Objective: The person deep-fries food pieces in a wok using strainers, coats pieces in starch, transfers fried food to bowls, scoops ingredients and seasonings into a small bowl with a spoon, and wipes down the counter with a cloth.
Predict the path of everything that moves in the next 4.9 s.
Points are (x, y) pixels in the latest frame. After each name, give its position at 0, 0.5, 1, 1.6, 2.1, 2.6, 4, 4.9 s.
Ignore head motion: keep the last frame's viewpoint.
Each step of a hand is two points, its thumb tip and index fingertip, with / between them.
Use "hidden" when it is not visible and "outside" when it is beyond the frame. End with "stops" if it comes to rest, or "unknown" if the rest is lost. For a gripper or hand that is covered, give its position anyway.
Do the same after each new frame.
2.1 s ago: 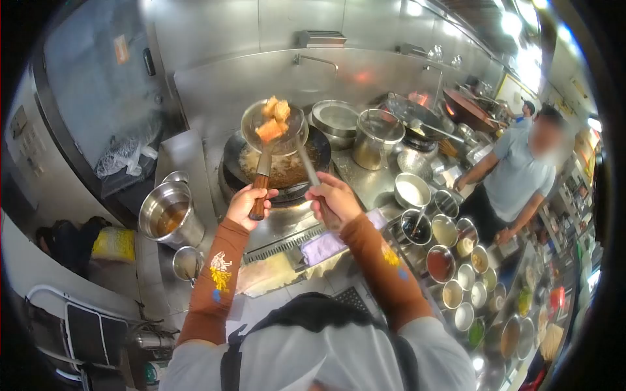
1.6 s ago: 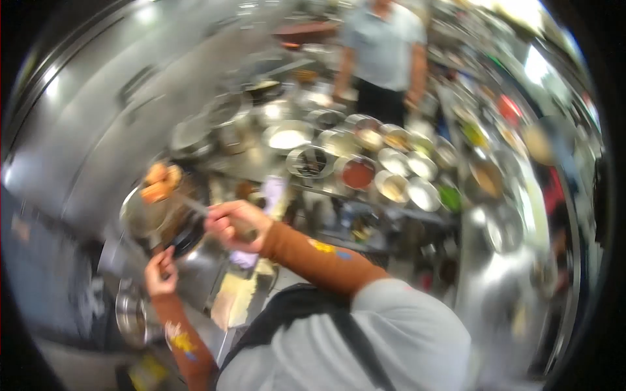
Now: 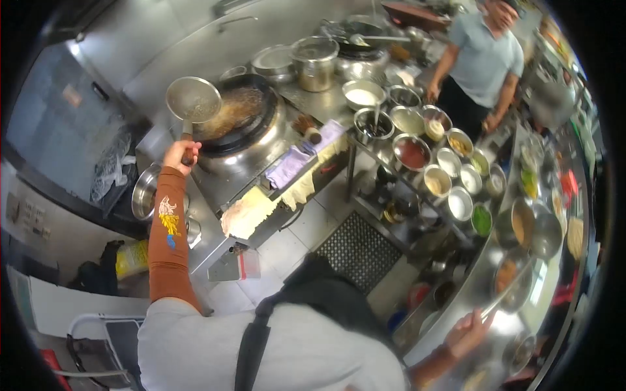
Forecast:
wooden-handled skimmer strainer: (193, 104) (185, 108) (208, 110) (224, 82) (237, 90) (235, 95) (189, 117) (200, 115)
long steel ladle: (514, 282) (338, 51) (258, 65) (280, 68) (285, 73) (284, 82) (321, 101) (327, 96)
left hand: (193, 142)/(193, 142) (175, 144)/(176, 138) (197, 137)/(200, 137) (215, 120)/(215, 114) (233, 126)/(231, 122) (232, 131)/(228, 127) (194, 149)/(191, 146) (199, 148)/(197, 144)
right hand: (478, 313)/(494, 305) (375, 168)/(380, 143) (293, 133)/(303, 114) (316, 135)/(317, 113) (322, 137)/(323, 118) (320, 139)/(319, 120) (362, 164)/(365, 148) (349, 156)/(356, 140)

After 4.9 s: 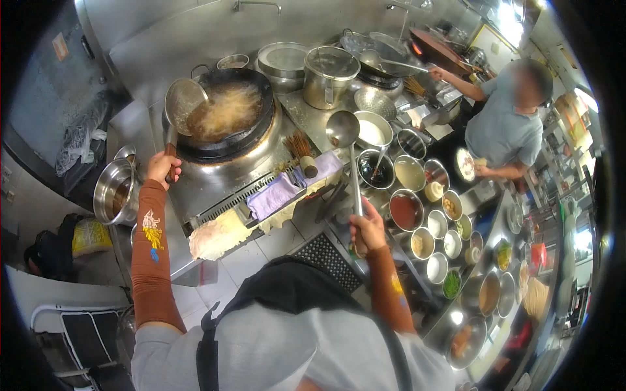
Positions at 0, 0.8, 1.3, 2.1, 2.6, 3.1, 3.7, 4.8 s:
wooden-handled skimmer strainer: (185, 109) (183, 106) (187, 110) (229, 117) (221, 110) stops
long steel ladle: (345, 139) (277, 84) (240, 92) (249, 87) (236, 75) (123, 182) (120, 195) (117, 192)
left hand: (177, 160)/(175, 154) (161, 154)/(161, 147) (164, 149)/(166, 149) (189, 144)/(197, 144) (188, 191)/(204, 193) (212, 323)/(211, 315) (226, 352)/(224, 354) (280, 350)/(285, 350)
right hand: (353, 218)/(361, 197) (287, 185)/(295, 157) (260, 132)/(254, 120) (269, 161)/(271, 139) (258, 165)/(263, 139) (145, 226)/(133, 207) (147, 267)/(141, 261) (279, 213)/(281, 211)

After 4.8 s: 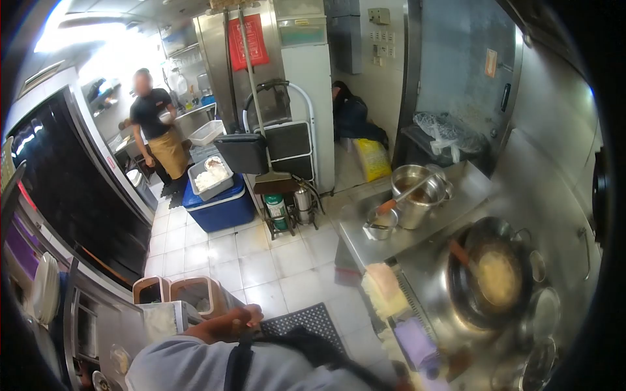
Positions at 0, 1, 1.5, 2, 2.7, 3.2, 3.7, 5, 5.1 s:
left hand: (259, 318)/(257, 321) (258, 325)/(256, 323) (305, 299)/(307, 299) (372, 309)/(376, 313) (351, 344)/(351, 341) (329, 380)/(330, 381) (322, 352)/(324, 351) (405, 288)/(409, 290) (426, 250)/(430, 252)
right hand: (394, 347)/(396, 349) (396, 371)/(400, 373) (388, 349)/(384, 350) (378, 341)/(373, 342) outside outside (123, 360)/(129, 361) outside outside/(369, 389)

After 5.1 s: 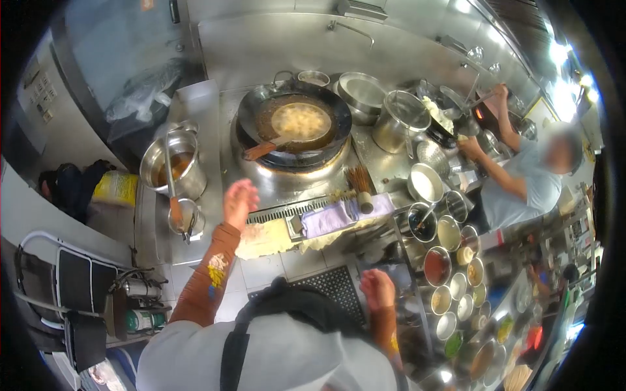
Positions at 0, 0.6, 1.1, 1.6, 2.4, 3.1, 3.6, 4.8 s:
wooden-handled skimmer strainer: (297, 124) (300, 123) (300, 119) (294, 118) (285, 101) (286, 90) stops
fine mesh strainer with wire handle: (407, 110) (407, 110) (407, 110) (395, 96) (354, 78) (339, 94) (311, 123) (322, 101)
pale fried tofu cubes: (300, 121) (301, 120) (300, 118) (296, 117) (289, 99) (289, 88) stops
left hand: (247, 186)/(249, 182) (280, 136)/(287, 143) (294, 142)/(299, 144) (276, 141)/(279, 143) (253, 134)/(260, 135) (258, 130)/(265, 128) (264, 131)/(271, 129) (269, 130)/(275, 126)
right hand: (377, 272)/(374, 272) (384, 258)/(380, 258) (424, 189)/(412, 188) (385, 136)/(385, 134) (382, 135)/(382, 127) (376, 138)/(374, 133) (366, 159)/(363, 159) (361, 144)/(359, 144)

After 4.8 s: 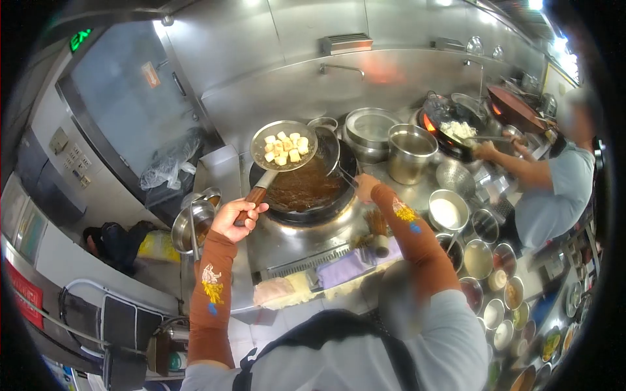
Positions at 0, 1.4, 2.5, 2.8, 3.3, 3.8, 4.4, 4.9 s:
wooden-handled skimmer strainer: (282, 150) (271, 155) (286, 176) (285, 176) (283, 164) (284, 163) (289, 166) (293, 182)
fine mesh strainer with wire handle: (324, 152) (398, 135) (414, 135) stops
pale fried tofu cubes: (286, 148) (277, 153) (300, 193) (302, 195) (301, 183) (304, 183) (311, 185) (310, 197)
left hand: (250, 205)/(259, 198) (239, 225)/(248, 216) (264, 219)/(270, 210) (266, 216)/(272, 209) (261, 198)/(271, 195) (265, 201)/(272, 198) (266, 202)/(275, 199) (272, 241)/(284, 235)
right hand: (359, 192)/(359, 191) (424, 190)/(422, 187) unknown

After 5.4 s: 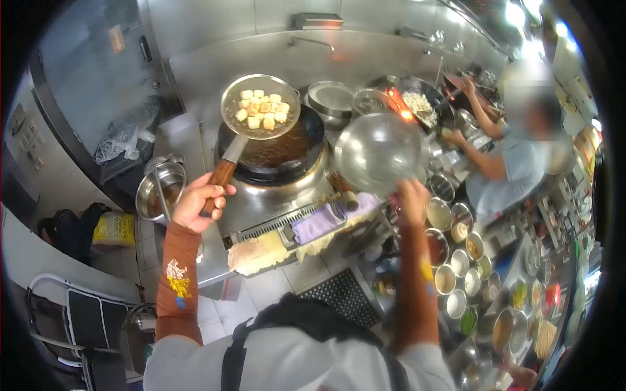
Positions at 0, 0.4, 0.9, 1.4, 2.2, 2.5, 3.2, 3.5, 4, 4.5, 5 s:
wooden-handled skimmer strainer: (257, 111) (253, 100) (210, 156) (232, 210) stops
large steel colander bowl: (379, 153) (273, 123) (334, 152) (473, 332) (478, 378) (478, 378) (478, 378) (478, 378) (478, 378) hidden hidden
small steel bowl of starch: outside outside outside outside outside outside (383, 261) (346, 201) (371, 145) (347, 154) (342, 158)
metal tongs: hidden hidden hidden hidden hidden hidden hidden (188, 240) (183, 252) (279, 162) (277, 129)
pale fried tofu cubes: (262, 109) (264, 119) (330, 155) (471, 330) (475, 380) (475, 380) (475, 380) (475, 380) hidden hidden hidden
starch-coated food piece: hidden hidden hidden hidden hidden hidden (371, 260) (337, 198) (366, 139) (341, 151) (297, 124)
left hand: (220, 189)/(228, 174) (214, 198)/(210, 173) (218, 267)/(214, 248) (252, 271)/(256, 268) (360, 302)/(368, 286) (368, 321)/(379, 308) (213, 237)/(208, 232) (187, 243)/(180, 245) (183, 267)/(171, 265) (264, 187)/(254, 168) (264, 139)/(260, 134)
right hand: (402, 185)/(399, 188) (287, 136)/(286, 139) (360, 188)/(360, 191) (469, 367)/(467, 369) outside outside (405, 274)/(401, 270) (374, 210)/(370, 210) (391, 158)/(388, 158) (372, 161)/(371, 164) (363, 166)/(365, 169)

